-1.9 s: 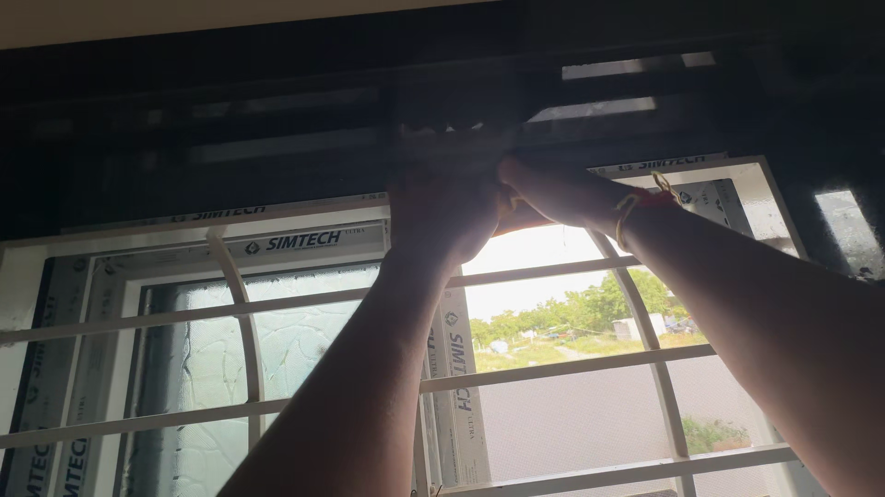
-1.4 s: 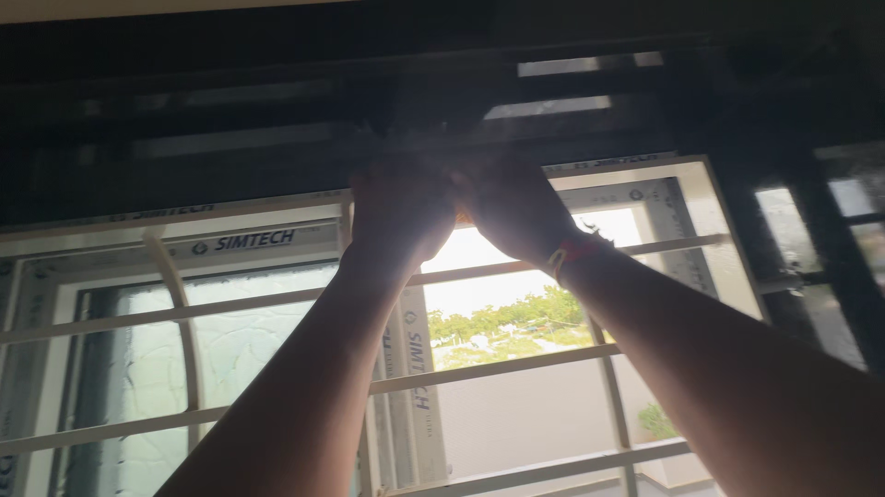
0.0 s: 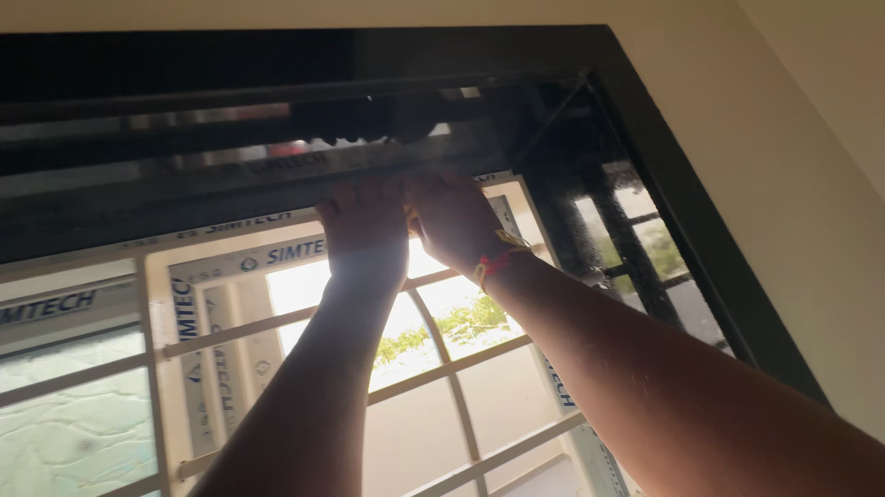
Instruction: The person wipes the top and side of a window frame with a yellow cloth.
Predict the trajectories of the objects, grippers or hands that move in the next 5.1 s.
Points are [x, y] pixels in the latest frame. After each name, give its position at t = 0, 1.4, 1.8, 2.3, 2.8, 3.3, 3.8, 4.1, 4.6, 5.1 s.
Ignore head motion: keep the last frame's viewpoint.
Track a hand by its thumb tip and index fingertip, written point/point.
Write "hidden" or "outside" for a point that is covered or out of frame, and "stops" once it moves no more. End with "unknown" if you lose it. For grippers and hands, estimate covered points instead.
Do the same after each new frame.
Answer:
yellow cloth: [412, 214] [478, 206] [324, 224] [21, 292] [8, 295] [129, 272] [120, 272] [112, 274] [103, 281] [38, 293]
left hand: [398, 215]/[383, 186] [452, 200]/[456, 181] [300, 208]/[304, 192] outside outside [93, 285]/[77, 254] [80, 273]/[65, 253] [79, 276]/[65, 252] [67, 284]/[59, 255] outside
right hand: [411, 213]/[408, 194] [490, 202]/[486, 187] [333, 225]/[322, 208] [46, 299]/[11, 258] [29, 303]/[14, 271] [168, 263]/[146, 250] [159, 269]/[137, 246] [143, 266]/[130, 248] [130, 286]/[122, 253] [65, 298]/[57, 261]

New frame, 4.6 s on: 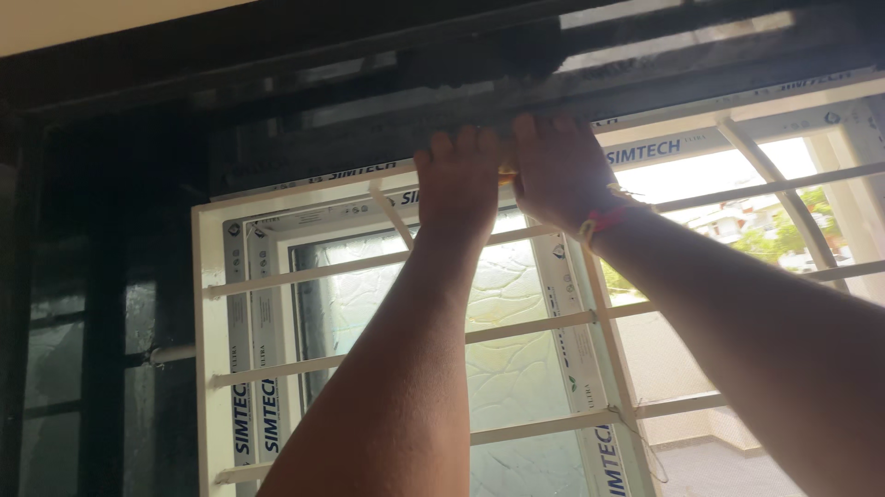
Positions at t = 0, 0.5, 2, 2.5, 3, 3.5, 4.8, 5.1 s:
yellow cloth: [506, 168] [467, 176] [439, 177] [421, 178] [516, 161] [483, 165] [350, 194] [323, 197]
left hand: [481, 170]/[481, 146] [442, 178]/[441, 155] [414, 182]/[417, 159] [399, 201]/[391, 163] [492, 167]/[485, 145] [457, 175]/[460, 151] [321, 209]/[315, 178] [295, 215]/[293, 183]
right hand: [524, 174]/[525, 145] [484, 180]/[482, 150] [463, 174]/[451, 161] [443, 174]/[435, 165] [536, 154]/[527, 140] [497, 173]/[503, 137] [358, 201]/[362, 178] [341, 205]/[344, 186]

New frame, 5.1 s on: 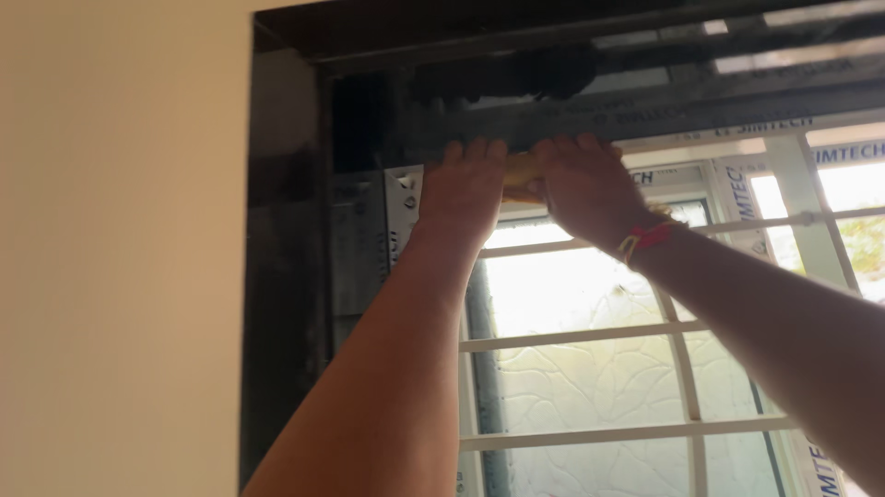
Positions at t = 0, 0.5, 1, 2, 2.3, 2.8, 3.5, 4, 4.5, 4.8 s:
yellow cloth: [520, 177] [478, 178] [503, 180] [484, 173] [514, 178] [642, 160] [487, 179] [559, 167] [487, 179] [564, 172]
left hand: [486, 193]/[491, 161] [457, 190]/[455, 165] [478, 196]/[479, 162] [460, 199]/[462, 161] [490, 193]/[483, 164] [615, 173]/[610, 150] [459, 198]/[457, 163] [525, 196]/[530, 154] [464, 204]/[461, 163] [523, 190]/[529, 160]
right hand: [538, 187]/[542, 168] [474, 197]/[487, 163] [508, 191]/[518, 158] [490, 191]/[498, 165] [527, 189]/[529, 169] [640, 178]/[650, 149] [510, 182]/[505, 170] [560, 176]/[576, 157] [505, 182]/[500, 162] [574, 177]/[566, 159]

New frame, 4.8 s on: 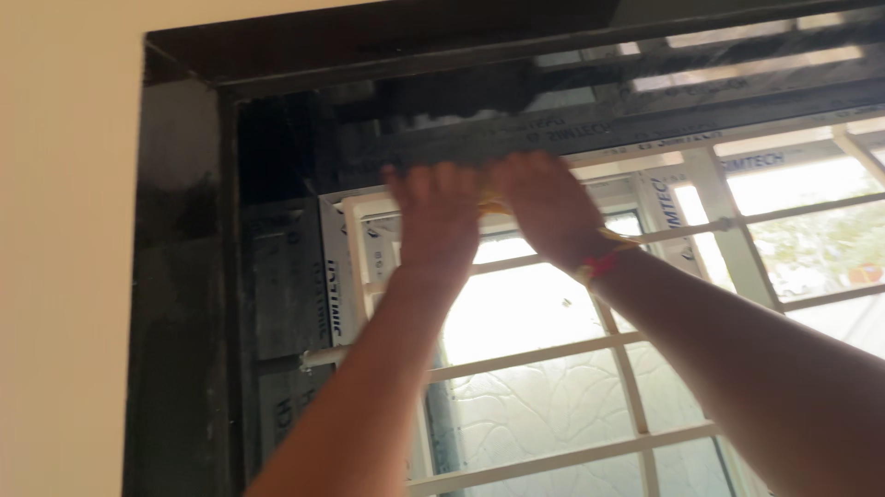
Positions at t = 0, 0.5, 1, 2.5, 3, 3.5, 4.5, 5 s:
yellow cloth: [489, 193] [454, 198] [452, 197] [417, 200] [527, 190] [436, 198] [566, 179] [588, 177]
left hand: [451, 213]/[454, 183] [426, 213]/[431, 191] [427, 220]/[421, 181] [392, 220]/[396, 181] [493, 200]/[487, 184] [411, 217]/[409, 185] [530, 198]/[519, 172] [566, 190]/[562, 164]
right hand: [498, 198]/[490, 181] [451, 216]/[470, 189] [467, 206]/[455, 185] [440, 204]/[437, 188] [537, 198]/[530, 178] [463, 200]/[456, 191] [562, 184]/[554, 166] [597, 185]/[607, 164]

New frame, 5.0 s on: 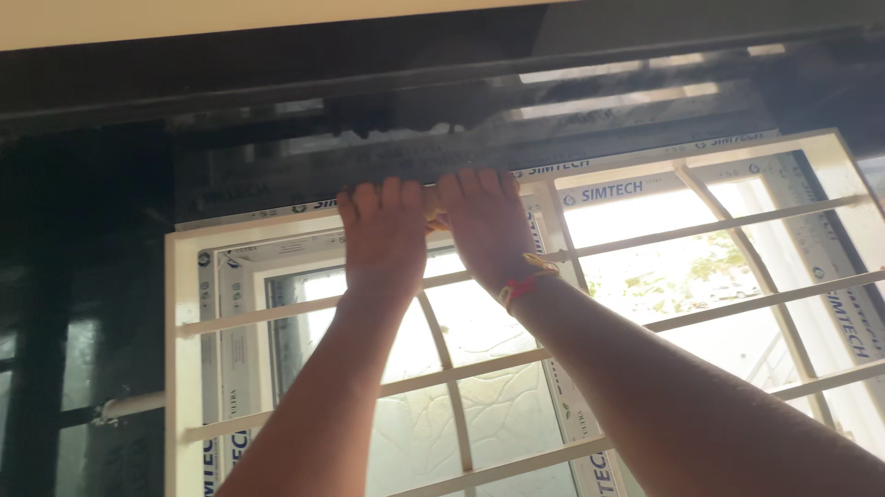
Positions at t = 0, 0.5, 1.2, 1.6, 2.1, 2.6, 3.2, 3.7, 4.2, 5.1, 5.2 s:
yellow cloth: [434, 208] [494, 199] [437, 205] [424, 208] [498, 196] [498, 195] [495, 196] [498, 194] [494, 192] [590, 180] [591, 180]
left hand: [416, 221]/[410, 195] [468, 207]/[464, 186] [412, 218]/[416, 185] [399, 227]/[392, 198] [485, 206]/[477, 182] stops
right hand: [443, 217]/[448, 196] [505, 192]/[503, 183] [457, 203]/[457, 189] [445, 211]/[442, 196] [523, 196]/[517, 181] [521, 198]/[514, 179] [514, 196]/[512, 179] [519, 200]/[519, 189] [514, 203]/[515, 187] [594, 177]/[598, 154] [595, 178]/[602, 153]

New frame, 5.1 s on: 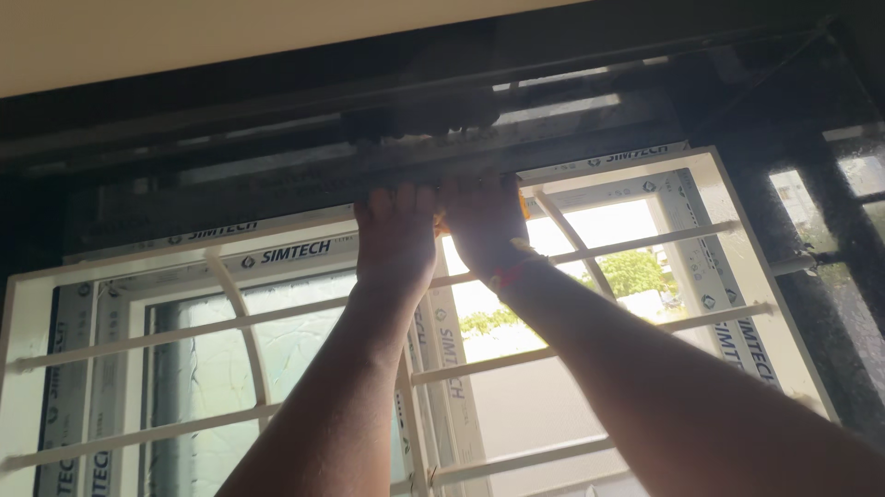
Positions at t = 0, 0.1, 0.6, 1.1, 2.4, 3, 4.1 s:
yellow cloth: [444, 215] [441, 216] [498, 205] [464, 212] [599, 185] [473, 210] [613, 185]
left hand: [428, 225]/[424, 201] [424, 225]/[422, 198] [461, 190]/[452, 167] [445, 202]/[443, 179] [581, 186]/[572, 162] [457, 204]/[449, 187] [589, 185]/[586, 168]
right hand: [451, 211]/[455, 188] [446, 214]/[451, 188] [505, 192]/[501, 186] [466, 206]/[459, 199] [619, 176]/[604, 179] [495, 196]/[474, 198] [626, 182]/[624, 171]

